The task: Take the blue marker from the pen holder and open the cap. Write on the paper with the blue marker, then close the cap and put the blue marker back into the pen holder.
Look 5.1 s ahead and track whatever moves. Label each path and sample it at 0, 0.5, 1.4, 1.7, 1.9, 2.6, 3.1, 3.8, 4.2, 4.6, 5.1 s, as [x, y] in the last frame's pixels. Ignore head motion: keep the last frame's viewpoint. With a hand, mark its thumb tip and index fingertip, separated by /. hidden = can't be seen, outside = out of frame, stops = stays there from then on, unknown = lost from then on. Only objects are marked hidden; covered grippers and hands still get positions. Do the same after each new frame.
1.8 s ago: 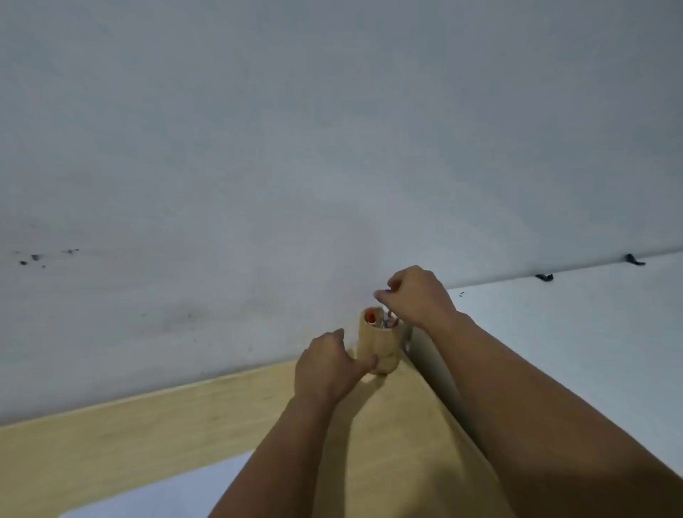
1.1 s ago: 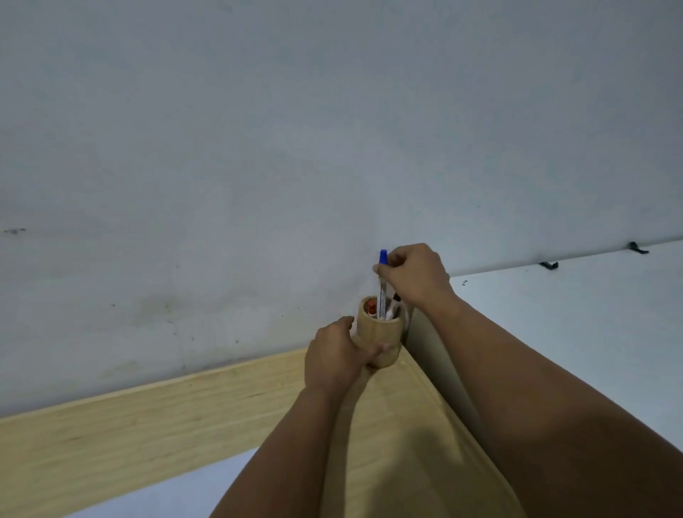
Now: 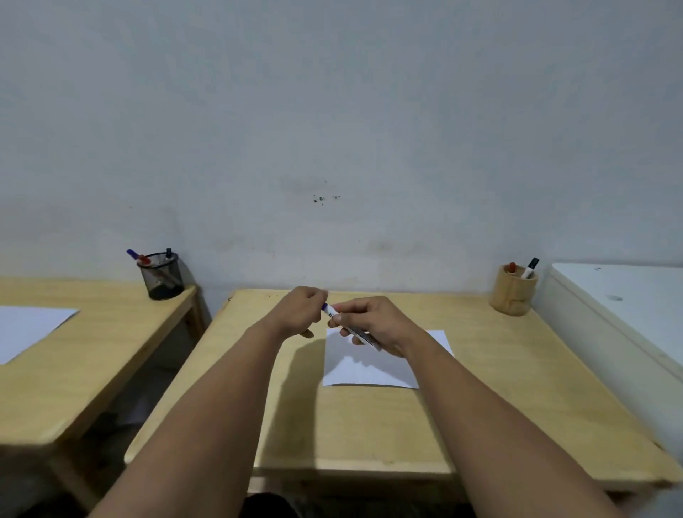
blue marker: [353, 329] [397, 289] [362, 335] [356, 308] [356, 305] [353, 315] [349, 316] [375, 281] [374, 299] [356, 291] [371, 285]
blue marker cap: [324, 307] [327, 312] [330, 321] [330, 321] [330, 321] [330, 321] [330, 321] [332, 317] [328, 291] [340, 271] [359, 276]
left hand: [324, 291]/[324, 314] [317, 316]/[305, 321] [335, 371]/[317, 329] [336, 371]/[317, 329] [337, 371]/[316, 329] [336, 376]/[317, 330] [335, 376]/[317, 329] [329, 320]/[338, 317] [327, 290]/[329, 283] [335, 265]/[337, 263] [357, 270]/[358, 271]
right hand: [337, 322]/[331, 315] [396, 300]/[389, 288] [351, 336]/[356, 317] [348, 301]/[344, 301] [340, 299]/[338, 315] [340, 318]/[340, 330] [336, 320]/[339, 334] [356, 285]/[359, 282] [374, 289]/[367, 287] [353, 294]/[351, 283] [367, 293]/[362, 285]

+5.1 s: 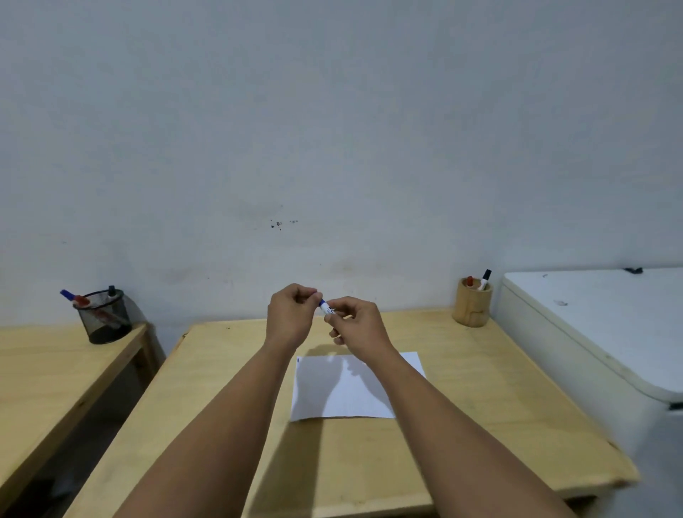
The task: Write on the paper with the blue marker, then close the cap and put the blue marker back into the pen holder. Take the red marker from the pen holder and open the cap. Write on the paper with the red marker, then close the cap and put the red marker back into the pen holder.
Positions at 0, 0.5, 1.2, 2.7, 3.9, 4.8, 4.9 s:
blue marker: [331, 313] [462, 258] [475, 276] [475, 288] stops
blue marker cap: [320, 302] [469, 231] [476, 265] [478, 282] stops
red marker: [468, 284] hidden hidden [315, 337] [362, 311] [330, 385] [334, 374]
red marker cap: [468, 281] hidden hidden [286, 315] hidden [275, 357] [275, 357]
left hand: [317, 296]/[318, 297] [433, 282]/[408, 253] [482, 309]/[462, 291] [288, 290]/[286, 324] [288, 347]/[271, 352] [305, 409]/[271, 363] [305, 410]/[271, 363]
right hand: [329, 319]/[324, 311] [462, 249]/[466, 243] [462, 271]/[469, 273] [293, 323]/[290, 323] [343, 298]/[338, 307] [309, 389]/[320, 361] [313, 364]/[320, 352]

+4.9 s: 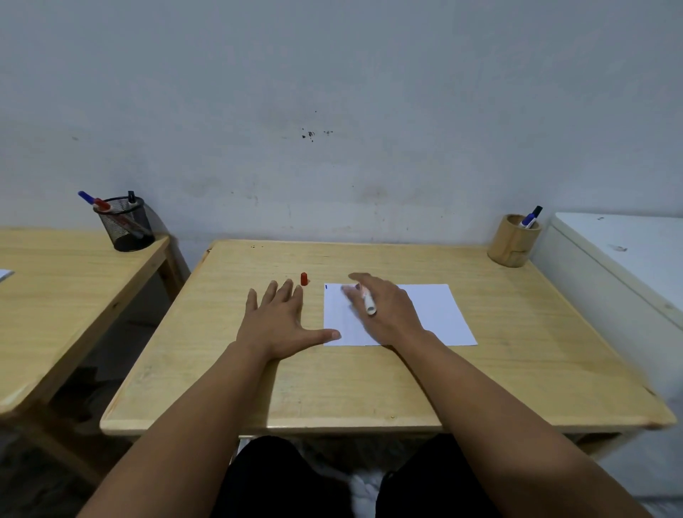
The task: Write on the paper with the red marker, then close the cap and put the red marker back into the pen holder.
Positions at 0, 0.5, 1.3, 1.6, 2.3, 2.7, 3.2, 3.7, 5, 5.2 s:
red marker: [367, 299] [361, 259] [358, 273] [354, 273] [368, 253] [380, 239] [380, 248] [383, 232] [511, 218] [511, 218]
red marker cap: [304, 279] [304, 279] [304, 279] [304, 279] [303, 278] [316, 257] [338, 215] [366, 215] [511, 210] [511, 210]
left hand: [337, 331]/[299, 284] [338, 330]/[298, 283] [327, 331]/[298, 283] [327, 332]/[298, 283] [308, 280]/[307, 269] [310, 253]/[315, 250] [333, 206]/[337, 207] [364, 204]/[370, 207] [531, 249]/[508, 226] [525, 246]/[504, 226]
right hand: [346, 288]/[351, 277] [338, 251]/[337, 266] [339, 276]/[344, 289] [337, 275]/[342, 289] [339, 238]/[348, 259] [372, 244]/[364, 229] [377, 236]/[373, 227] [389, 238]/[379, 224] [533, 201]/[527, 195] [532, 209]/[530, 201]

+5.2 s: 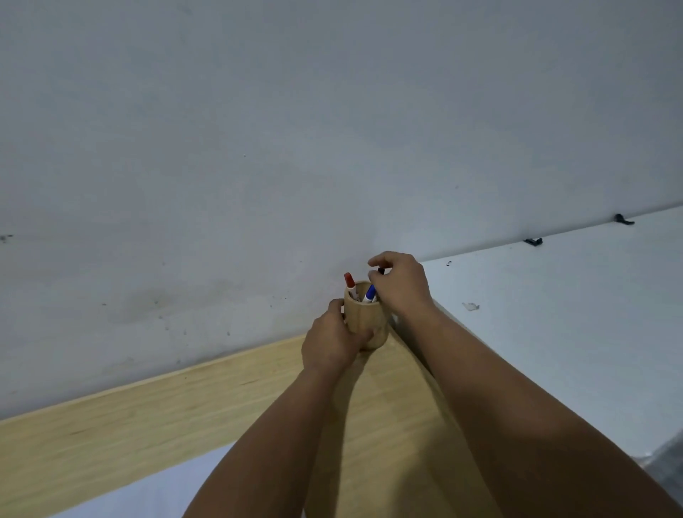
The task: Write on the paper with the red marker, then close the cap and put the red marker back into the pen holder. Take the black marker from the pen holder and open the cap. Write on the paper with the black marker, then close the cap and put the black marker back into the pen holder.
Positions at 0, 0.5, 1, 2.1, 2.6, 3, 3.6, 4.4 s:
black marker: [381, 272] [387, 253] [322, 322] outside [154, 441] [158, 425] [85, 476] [95, 479]
black marker cap: [381, 270] [398, 220] [287, 259] outside outside outside stops
left hand: [376, 327]/[349, 301] [370, 332]/[340, 300] [201, 336]/[197, 341] outside outside outside outside outside
right hand: [374, 274]/[370, 263] [390, 228]/[393, 215] [284, 278]/[276, 249] outside [140, 428]/[125, 410] [123, 415]/[110, 440] [12, 482]/outside [53, 504]/outside

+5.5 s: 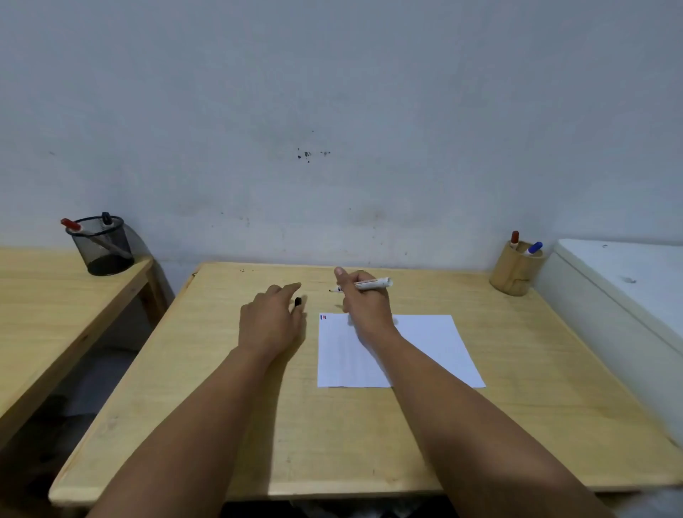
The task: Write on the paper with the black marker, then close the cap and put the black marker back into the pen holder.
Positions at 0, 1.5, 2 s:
black marker: [364, 285] [388, 265] [519, 254]
black marker cap: [298, 301] [374, 250] [520, 221]
left hand: [298, 305]/[298, 287] [372, 243]/[376, 245] [484, 250]/[462, 223]
right hand: [337, 271]/[343, 294] [384, 272]/[381, 266] [514, 241]/[521, 242]

